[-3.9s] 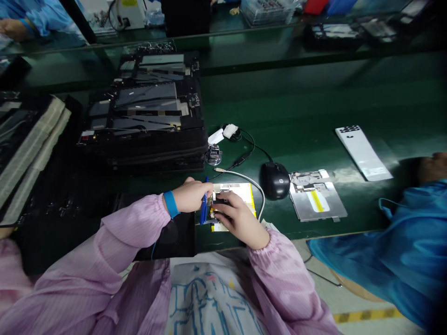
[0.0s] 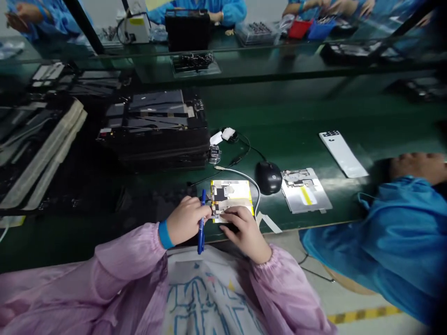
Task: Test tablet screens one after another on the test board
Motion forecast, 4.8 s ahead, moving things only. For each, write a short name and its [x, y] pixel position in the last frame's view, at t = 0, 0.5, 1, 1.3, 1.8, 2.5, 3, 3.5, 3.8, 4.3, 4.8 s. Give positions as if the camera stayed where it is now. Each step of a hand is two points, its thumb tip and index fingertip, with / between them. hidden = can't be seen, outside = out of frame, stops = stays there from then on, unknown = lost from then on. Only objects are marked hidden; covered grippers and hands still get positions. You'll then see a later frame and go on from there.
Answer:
blue pen: [202, 221] [204, 216] [208, 208] [209, 208] [208, 209] [209, 210] [212, 218] [116, 213] [97, 185] [116, 191] [120, 194]
black tablet screen: [155, 212] [155, 212] [155, 212] [155, 212] [155, 212] [155, 212] [155, 212] [155, 212] [155, 212] [155, 212] [153, 229]
left hand: [201, 215]/[204, 223] [202, 209]/[207, 217] [208, 201]/[210, 208] [207, 201]/[209, 208] [209, 202]/[210, 208] [211, 204]/[210, 208] [214, 212]/[212, 214] [130, 202]/[128, 201] [116, 171]/[114, 174] [124, 181]/[122, 182] [125, 190]/[123, 190]
right hand: [222, 224]/[220, 217] [220, 224]/[218, 214] [218, 219]/[219, 204] [218, 220]/[218, 205] [218, 220]/[218, 206] [218, 221]/[216, 206] [212, 224]/[214, 210] [207, 221]/[209, 211] [213, 213]/[212, 204] [204, 229]/[208, 206] [203, 230]/[203, 210]

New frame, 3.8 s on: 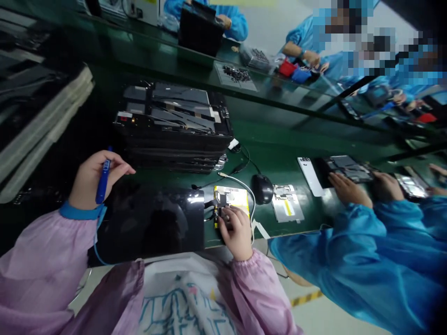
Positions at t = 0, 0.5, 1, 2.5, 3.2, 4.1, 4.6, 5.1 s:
blue pen: [104, 176] [122, 185] [121, 189] [106, 186] [106, 182] [111, 184] [111, 183] [117, 186]
black tablet screen: [150, 221] [150, 221] [151, 234] [147, 223] [151, 223] [152, 223] [156, 223] [159, 231]
left hand: [130, 162]/[126, 165] [133, 175]/[130, 175] [128, 184]/[125, 185] [123, 178]/[120, 177] [125, 177]/[123, 176] [125, 179]/[122, 179] [125, 178]/[123, 178] [128, 182]/[123, 183]
right hand: [222, 219]/[221, 209] [211, 234]/[217, 211] [210, 235]/[212, 215] [222, 207]/[229, 195] [222, 208]/[226, 193] [184, 228]/[183, 207] [157, 255]/[154, 228] [149, 266]/[134, 248]

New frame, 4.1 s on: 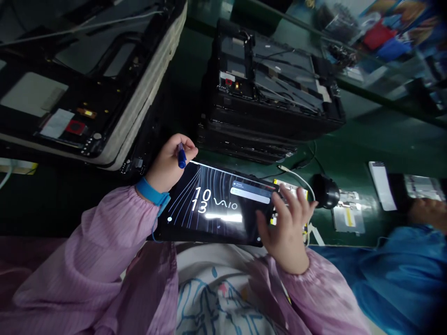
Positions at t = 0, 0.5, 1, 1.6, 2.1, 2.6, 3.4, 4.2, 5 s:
blue pen: [182, 154] [181, 153] [186, 158] [176, 155] [158, 147] [168, 149] [188, 161] [189, 152] [186, 150]
black tablet screen: [218, 205] [223, 206] [224, 218] [224, 212] [226, 223] [232, 207] [231, 210] [236, 206] [233, 200]
clear protective film: hidden hidden hidden hidden [218, 216] [229, 251] [256, 279] [309, 278] [335, 193]
left hand: [197, 151]/[193, 150] [196, 150]/[194, 150] [196, 155]/[194, 155] [192, 145]/[191, 153] [181, 133]/[180, 147] [191, 142]/[184, 146] [203, 169]/[199, 153] [207, 160]/[202, 147] [203, 158]/[201, 144]
right hand: [256, 217]/[269, 195] [224, 239]/[227, 211] [211, 247]/[201, 228] [211, 242]/[214, 197] [192, 157]/[190, 158] [252, 239]/[247, 245] [308, 287]/[310, 296] [363, 313]/[330, 282] outside/[418, 142]

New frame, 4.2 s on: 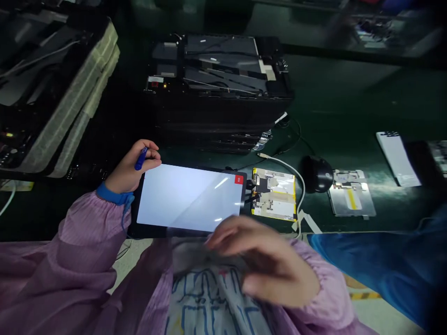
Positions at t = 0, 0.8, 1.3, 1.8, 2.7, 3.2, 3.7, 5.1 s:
blue pen: [142, 157] [142, 156] [141, 156] [135, 156] [130, 154] [131, 155] [131, 153] hidden
clear protective film: [206, 256] [275, 177] [214, 236] [203, 256] hidden hidden hidden hidden
left hand: [161, 162]/[157, 151] [161, 160]/[158, 148] [161, 159]/[158, 149] [158, 155]/[155, 146] [150, 146]/[151, 149] [149, 146]/[150, 150] [152, 143]/[152, 149] unknown
right hand: [245, 284]/[222, 259] [374, 111]/[338, 116] [269, 285]/[253, 224] outside/[167, 317] [207, 219]/[193, 204] [200, 223]/[192, 216] [239, 225]/[244, 189] [205, 234]/[199, 220]

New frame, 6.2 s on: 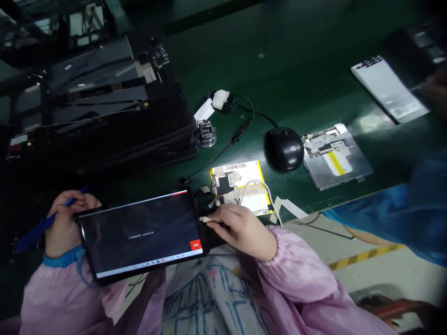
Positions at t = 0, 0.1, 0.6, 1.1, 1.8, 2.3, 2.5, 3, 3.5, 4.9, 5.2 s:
blue pen: [50, 221] [51, 220] [53, 221] [45, 226] [46, 228] [61, 229] [75, 227] [72, 227] [70, 227] [71, 222] [72, 223]
black tablet screen: [142, 234] [142, 234] [143, 234] [142, 240] [140, 245] [140, 246] [143, 245] [143, 246] [141, 245] [143, 241] [143, 241]
white USB cable: [260, 182] [258, 181] [257, 178] [250, 184] [248, 186] [248, 186] [249, 186] [248, 188] [252, 184] [260, 165] [260, 165]
black earphone cable: [237, 136] [237, 136] [237, 136] [237, 136] [237, 136] [237, 136] [237, 136] [237, 136] [237, 136] [229, 149] [229, 149]
left hand: [65, 203]/[82, 199] [65, 203]/[83, 199] [67, 202]/[84, 199] [58, 205]/[80, 203] [62, 209]/[79, 206] [92, 220]/[85, 211] [105, 220]/[90, 214] [104, 216]/[87, 213] [102, 217]/[84, 215] [104, 213]/[86, 209] [104, 212]/[87, 209]
right hand: [210, 222]/[209, 221] [210, 223]/[208, 221] [209, 220]/[203, 221] [201, 228]/[195, 224] [198, 230]/[195, 229] [198, 230]/[197, 235] [199, 234]/[199, 232] [198, 241]/[197, 235] [207, 229]/[204, 222] [205, 230]/[197, 228] [205, 228]/[198, 227]

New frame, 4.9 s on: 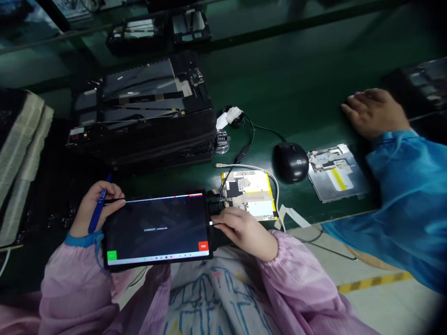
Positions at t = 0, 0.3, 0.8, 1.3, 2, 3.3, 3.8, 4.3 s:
blue pen: [100, 204] [100, 205] [101, 205] [102, 208] [105, 209] [96, 212] stops
black tablet screen: [157, 230] [157, 230] [156, 231] [156, 233] [157, 236] [155, 240] stops
black earphone cable: [242, 155] [242, 155] [240, 158] [243, 156] [244, 157] [251, 150] stops
left hand: [127, 199]/[112, 194] [127, 199]/[113, 194] [127, 200]/[112, 195] [127, 203]/[115, 197] [128, 208]/[116, 200] [115, 203]/[113, 200] stops
right hand: [217, 224]/[210, 222] [217, 223]/[210, 221] [214, 225]/[207, 221] [211, 228]/[207, 224] [210, 231]/[207, 228] [119, 317]/[100, 293] [188, 262]/[174, 253] [186, 264]/[168, 260]

